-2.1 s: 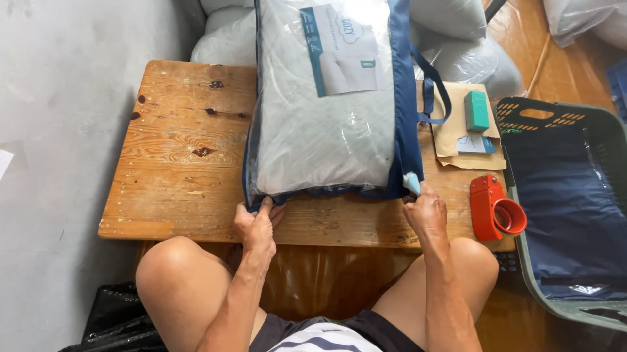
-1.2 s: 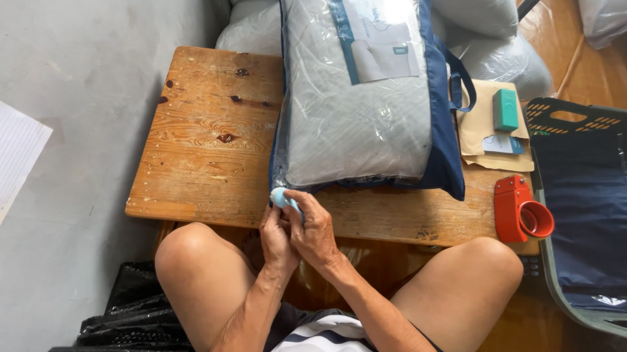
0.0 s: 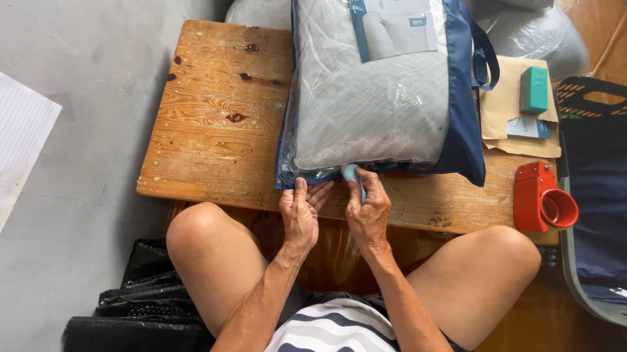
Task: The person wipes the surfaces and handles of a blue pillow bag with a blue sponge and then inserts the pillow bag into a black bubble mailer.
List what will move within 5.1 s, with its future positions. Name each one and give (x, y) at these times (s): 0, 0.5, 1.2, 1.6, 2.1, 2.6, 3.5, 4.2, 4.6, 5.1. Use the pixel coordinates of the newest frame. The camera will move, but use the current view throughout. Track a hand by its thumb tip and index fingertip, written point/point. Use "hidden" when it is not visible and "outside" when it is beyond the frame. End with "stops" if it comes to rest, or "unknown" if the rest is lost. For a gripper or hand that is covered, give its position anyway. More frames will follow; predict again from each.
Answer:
blue and clear pillow bag: (380, 63) (379, 61) (384, 69) (383, 70) (381, 74) (380, 76) (375, 78) stops
light blue sponge brush: (354, 177) (375, 174) (330, 186) (377, 178) (350, 185) (381, 181) (354, 188) (404, 184) (400, 185) (376, 190)
left hand: (300, 177)/(311, 181) (303, 173)/(317, 181) (304, 184)/(310, 192) (327, 175)/(328, 183) (328, 180)/(336, 182) (323, 178)/(331, 191) (334, 186)/(344, 193) (349, 174)/(363, 187) (346, 176)/(359, 186) (353, 176)/(358, 192)
right hand: (352, 180)/(354, 169) (374, 178)/(377, 167) (327, 190)/(328, 179) (378, 183)/(382, 171) (350, 190)/(351, 180) (379, 187)/(383, 178) (353, 193)/(353, 182) (402, 189)/(406, 181) (401, 188)/(403, 181) (381, 199)/(380, 185)

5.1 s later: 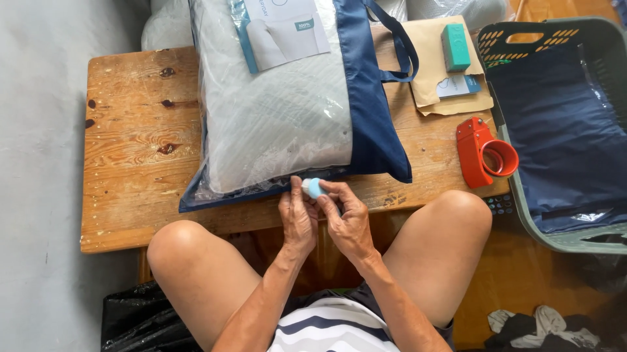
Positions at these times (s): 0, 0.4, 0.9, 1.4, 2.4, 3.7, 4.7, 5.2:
light blue sponge brush: (315, 189) (349, 176) (362, 174) (343, 186) (356, 186) (407, 184) (413, 186) (427, 167)
left hand: (296, 178)/(306, 193) (308, 174)/(329, 178) (318, 170)/(340, 178) (323, 179)/(338, 184) (335, 180)/(347, 185) (376, 172)/(390, 179) (370, 183)/(381, 192) (172, 160)/(140, 151)
right hand: (322, 196)/(319, 182) (352, 180)/(352, 171) (361, 178)/(363, 167) (341, 191)/(342, 181) (353, 191)/(356, 180) (408, 189)/(412, 180) (416, 193)/(420, 185) (430, 179)/(438, 167)

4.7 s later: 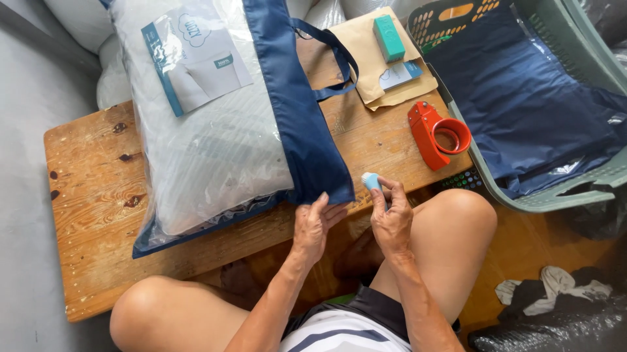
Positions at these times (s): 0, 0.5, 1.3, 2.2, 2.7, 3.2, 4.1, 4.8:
blue and clear pillow bag: (227, 106) (219, 98) (227, 77) (238, 95) (236, 96) (237, 100) (236, 100) (230, 96)
light blue sponge brush: (372, 183) (374, 164) (374, 94) (214, 185) (214, 179) (229, 189) (249, 230) (256, 233)
left hand: (328, 191)/(342, 196) (129, 214)/(97, 213) (184, 155)/(157, 155) (239, 203)/(239, 204) (237, 204)/(238, 204) (245, 206)/(242, 203) (236, 195)/(229, 188) (253, 211)/(250, 212)
right hand: (376, 189)/(379, 180) (380, 175)/(385, 161) (363, 111)/(380, 94) (223, 189)/(214, 183) (223, 186)/(215, 179) (237, 195)/(228, 187) (258, 228)/(254, 229) (266, 239)/(259, 235)

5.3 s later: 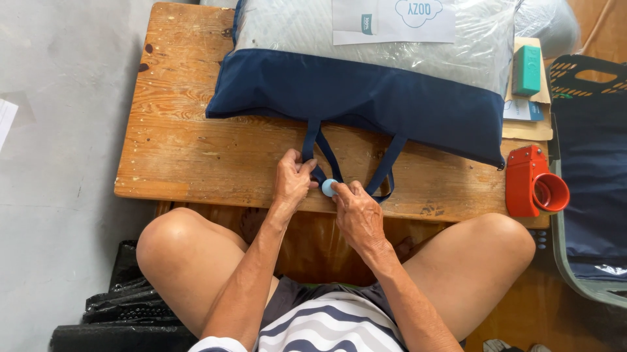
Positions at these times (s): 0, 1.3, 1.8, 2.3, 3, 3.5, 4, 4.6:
light blue sponge brush: (330, 188) (396, 182) (351, 187) (338, 192) (364, 185) (362, 175) (390, 144) (350, 190)
left hand: (314, 161)/(309, 161) (316, 203)/(319, 194) (319, 192)/(316, 185) (318, 195)/(313, 186) (348, 191)/(341, 186) (336, 201)/(333, 201) stops
right hand: (337, 195)/(332, 190) (377, 187)/(402, 175) (353, 196)/(356, 183) (343, 201)/(341, 192) (367, 192)/(367, 184) (366, 183)/(363, 174) (392, 155)/(389, 144) (350, 194)/(347, 183)

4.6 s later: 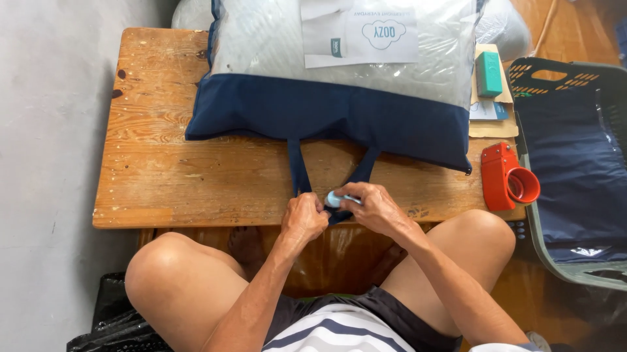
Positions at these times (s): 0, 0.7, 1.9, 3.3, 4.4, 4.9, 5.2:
blue and clear pillow bag: (338, 72) (346, 62) (332, 59) (333, 59) (338, 52) (339, 47) (343, 46)
light blue sponge brush: (337, 199) (374, 182) (372, 104) (392, 120) (362, 76) (390, 64) (409, 53)
left hand: (324, 214)/(321, 215) (337, 181)/(339, 165) (340, 32)/(332, 46) (339, 27)/(334, 42) (349, 29)/(348, 45) (366, 38)/(367, 50) (379, 47)/(386, 55)
right hand: (338, 203)/(334, 192) (382, 190)/(376, 173) (381, 115)/(372, 102) (397, 132)/(397, 118) (370, 88)/(367, 67) (398, 78)/(400, 53) (417, 68)/(420, 43)

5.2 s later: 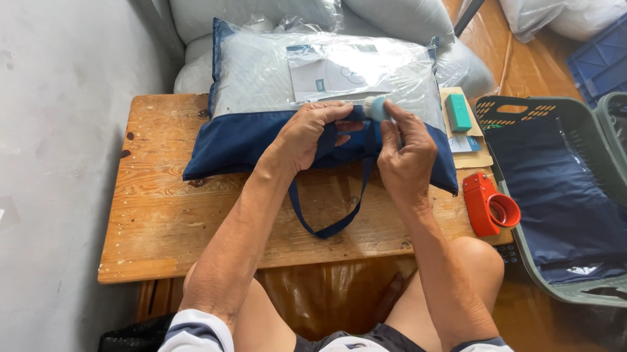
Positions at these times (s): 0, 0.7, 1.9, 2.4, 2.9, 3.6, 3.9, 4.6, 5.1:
light blue sponge brush: (378, 110) (390, 98) (374, 97) (331, 129) (330, 105) (306, 113) (308, 110) (293, 147) (303, 124)
left hand: (354, 105)/(361, 110) (369, 112)/(387, 105) (308, 61)/(384, 91) (321, 33)/(384, 71) (356, 63)/(368, 60) (345, 73)/(346, 64) (342, 69)/(355, 61) (339, 71)/(346, 62) (339, 71)/(345, 63)
right hand: (386, 120)/(386, 101) (398, 112)/(396, 92) (383, 109)/(381, 88) (342, 139)/(334, 123) (340, 116)/(336, 106) (316, 119)/(309, 110) (321, 113)/(314, 109) (302, 151)/(295, 149) (313, 131)/(307, 120)

